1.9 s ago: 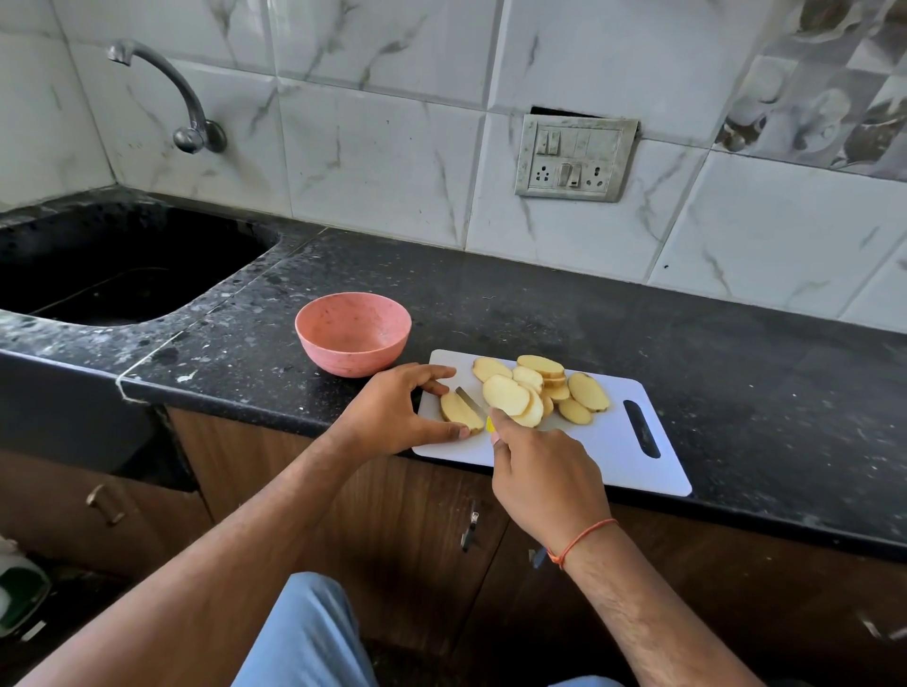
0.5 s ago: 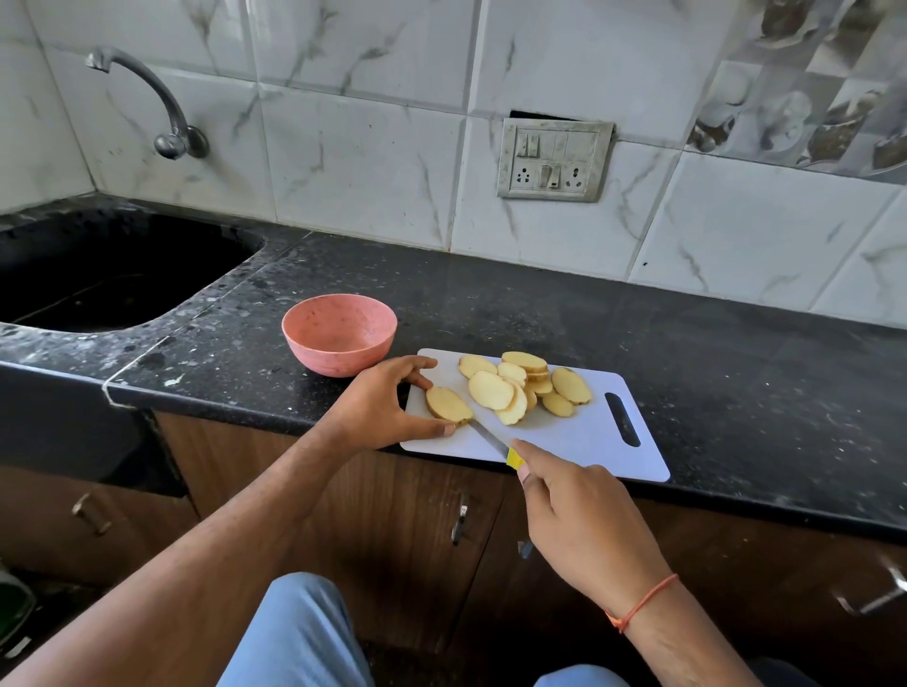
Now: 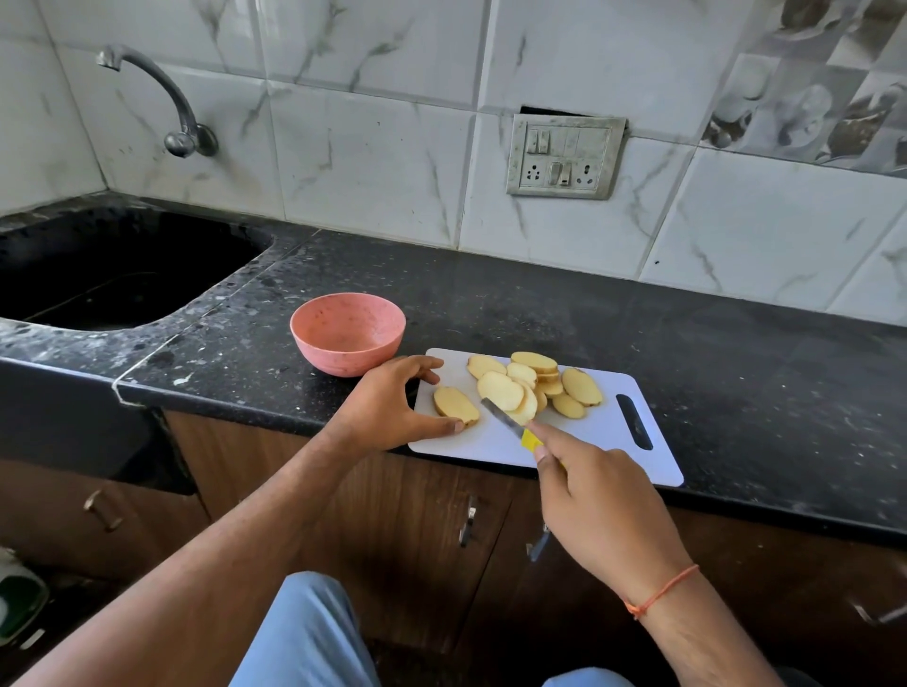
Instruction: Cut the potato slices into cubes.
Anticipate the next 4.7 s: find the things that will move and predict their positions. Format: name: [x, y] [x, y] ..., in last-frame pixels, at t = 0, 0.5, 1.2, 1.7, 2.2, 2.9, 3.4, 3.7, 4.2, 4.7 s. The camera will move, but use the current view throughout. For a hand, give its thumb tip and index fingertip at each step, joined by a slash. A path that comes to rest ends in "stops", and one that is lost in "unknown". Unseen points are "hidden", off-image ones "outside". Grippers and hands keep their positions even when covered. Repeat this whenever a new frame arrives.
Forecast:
yellow-handled knife: [526, 436] [476, 413] [486, 432] [500, 452] [522, 447] [471, 421] [462, 421] [473, 430] [509, 470] [580, 379]
left hand: [461, 425]/[440, 364] [461, 424]/[437, 359] [458, 423]/[437, 365] [464, 424]/[441, 367] [461, 428]/[438, 366] [446, 418]/[448, 414] [455, 424]/[449, 412] [457, 425]/[452, 413] [460, 426]/[450, 414] [456, 429]/[469, 385]
right hand: [537, 445]/[522, 409] [483, 421]/[474, 398] [492, 440]/[483, 397] [509, 463]/[502, 413] [538, 461]/[521, 410] [477, 429]/[471, 390] [478, 444]/[470, 390] [487, 451]/[475, 397] [526, 489]/[511, 430] [599, 396]/[588, 361]

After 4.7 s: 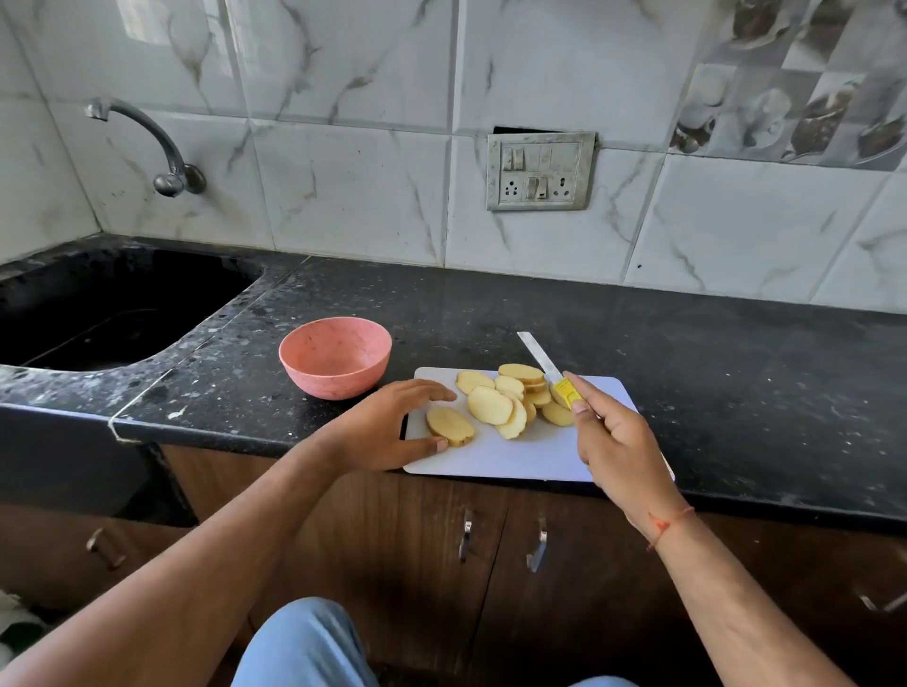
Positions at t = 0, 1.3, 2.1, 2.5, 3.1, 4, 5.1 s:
left hand: [445, 444]/[456, 400] [462, 421]/[455, 415] [460, 414]/[445, 405] [457, 406]/[447, 390] [448, 395]/[437, 407] [447, 392]/[453, 384] [449, 413]/[455, 404]
right hand: [580, 402]/[568, 369] [577, 387]/[562, 370] [580, 388]/[565, 370] [581, 386]/[564, 373] stops

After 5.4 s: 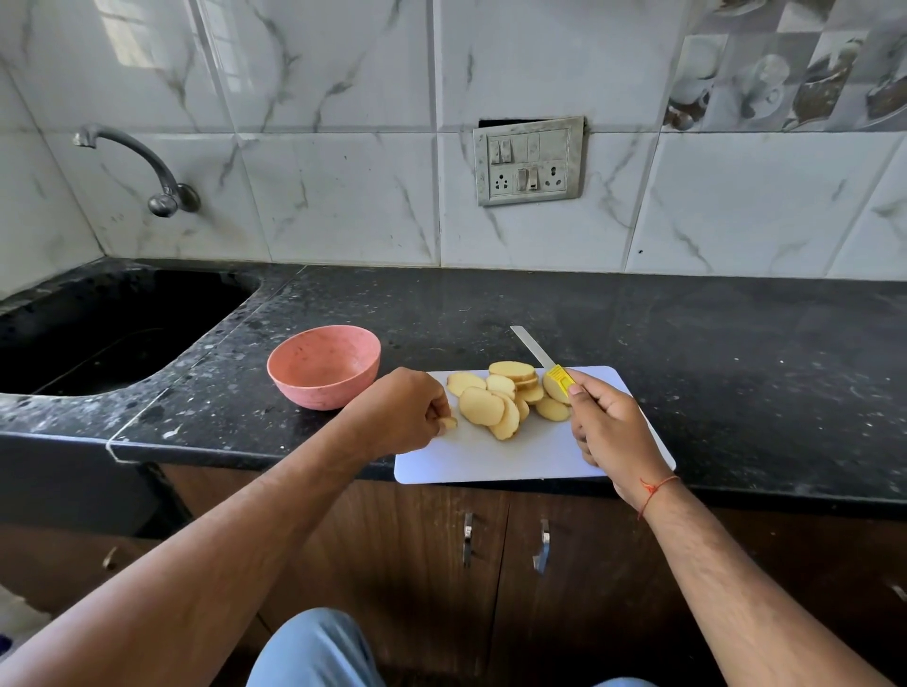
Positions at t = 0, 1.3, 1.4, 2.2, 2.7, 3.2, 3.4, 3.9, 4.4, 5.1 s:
yellow-handled knife: [557, 374] [557, 375] [556, 375] [553, 374] [553, 374] [555, 374] [555, 374] [545, 380] [487, 430] [474, 443]
left hand: [439, 418]/[447, 411] [439, 425]/[439, 400] [440, 429]/[438, 403] [446, 414]/[446, 397] [439, 409]/[446, 389] [436, 402]/[444, 386] [437, 403]/[442, 390] [444, 440]/[437, 394] [440, 427]/[434, 397] [412, 425]/[432, 400]
right hand: [578, 381]/[560, 362] [578, 382]/[561, 363] [577, 381]/[560, 362] [574, 384]/[560, 369] [575, 384]/[559, 366] [577, 384]/[563, 367] [577, 385]/[561, 366] [562, 391]/[545, 370] [495, 444]/[489, 404] [479, 456]/[476, 412]

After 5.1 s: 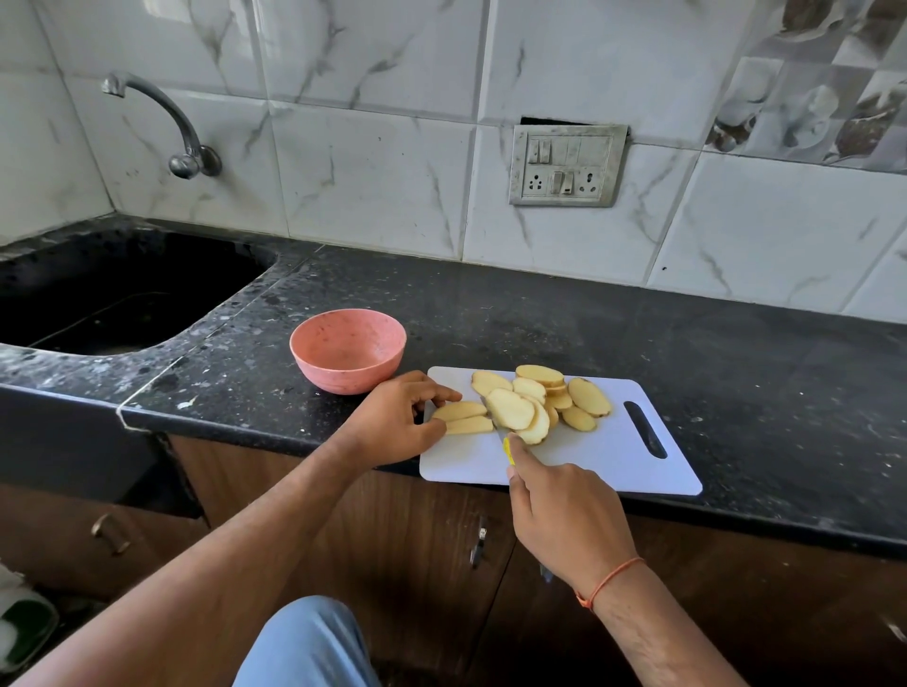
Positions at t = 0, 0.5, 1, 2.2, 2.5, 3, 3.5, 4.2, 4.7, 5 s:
yellow-handled knife: [506, 446] [505, 441] [500, 434] [518, 471] [496, 441] [477, 425] [511, 482] [473, 429] [488, 462] [506, 486]
left hand: [437, 421]/[458, 398] [441, 410]/[462, 397] [468, 426]/[461, 402] [467, 427]/[459, 399] [463, 428]/[455, 404] stops
right hand: [512, 460]/[509, 416] [507, 454]/[506, 413] [504, 448]/[502, 408] [527, 492]/[522, 437] [501, 460]/[498, 410] [492, 455]/[483, 402] [519, 503]/[514, 444] [478, 445]/[473, 402] [495, 491]/[491, 428] [513, 507]/[506, 445]

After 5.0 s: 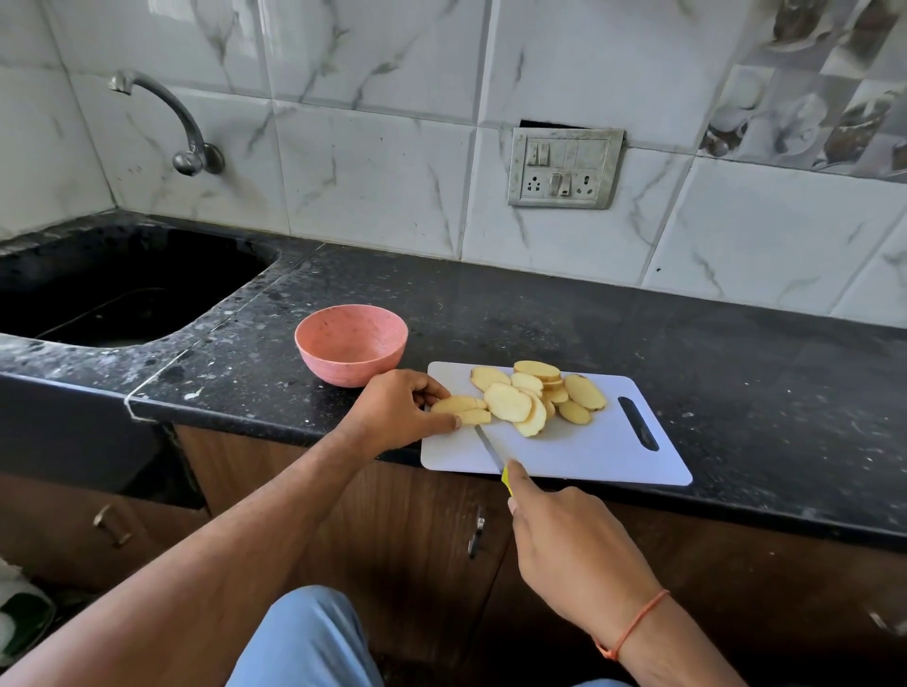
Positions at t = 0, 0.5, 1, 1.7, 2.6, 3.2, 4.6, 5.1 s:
yellow-handled knife: [505, 473] [477, 432] [463, 419] [496, 447] [461, 430] [490, 450] [504, 453] [592, 378]
left hand: [458, 422]/[446, 398] [454, 420]/[441, 399] [454, 419]/[442, 398] [451, 424]/[437, 399] [448, 420]/[438, 403] [439, 421]/[432, 408] [442, 418]/[434, 407] [458, 407]/[461, 377]
right hand: [511, 493]/[505, 434] [482, 449]/[477, 401] [476, 448]/[467, 391] [499, 463]/[496, 410] [473, 461]/[466, 401] [492, 468]/[492, 415] [507, 477]/[500, 422] [597, 391]/[595, 364]

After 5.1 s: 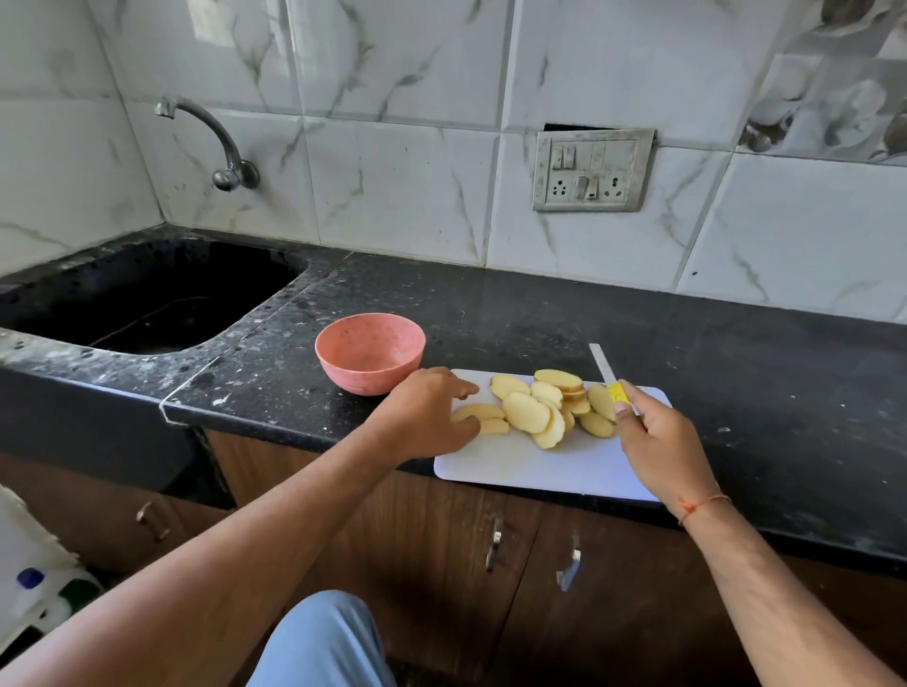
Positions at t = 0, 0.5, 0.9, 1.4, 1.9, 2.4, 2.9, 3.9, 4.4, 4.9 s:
potato slice: [482, 419] [482, 425] [480, 427] [481, 431] [479, 430] [474, 428] [476, 422] [490, 409] stops
left hand: [474, 418]/[478, 386] [475, 410]/[487, 412] [472, 406]/[487, 400] [506, 438]/[500, 408] [503, 429]/[500, 413] [482, 404]/[502, 401] [475, 457]/[455, 400] [486, 436]/[469, 375] [486, 407]/[471, 389] [480, 365]/[501, 355]

